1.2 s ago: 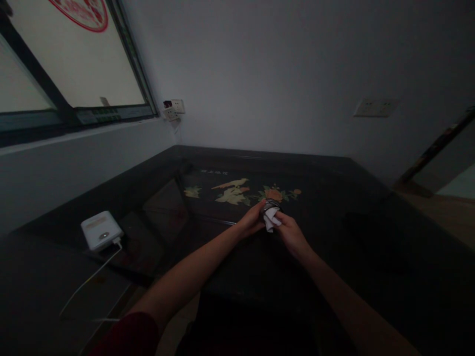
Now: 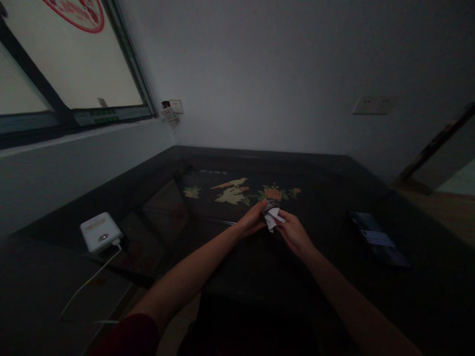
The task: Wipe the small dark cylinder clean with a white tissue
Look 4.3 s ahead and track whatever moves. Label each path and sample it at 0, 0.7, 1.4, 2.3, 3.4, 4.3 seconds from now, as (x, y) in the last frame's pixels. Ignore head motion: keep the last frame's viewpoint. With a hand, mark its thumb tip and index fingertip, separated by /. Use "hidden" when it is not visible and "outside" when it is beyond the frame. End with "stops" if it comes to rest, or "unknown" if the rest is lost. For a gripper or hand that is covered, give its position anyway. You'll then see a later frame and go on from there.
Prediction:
white tissue: (273, 219) (275, 221) (281, 211) (270, 219) (270, 219) (271, 213)
right hand: (272, 218)/(265, 212) (281, 226)/(270, 227) (279, 215)/(270, 209) (272, 224)/(265, 221) (274, 222)/(264, 219) (270, 217)/(265, 212)

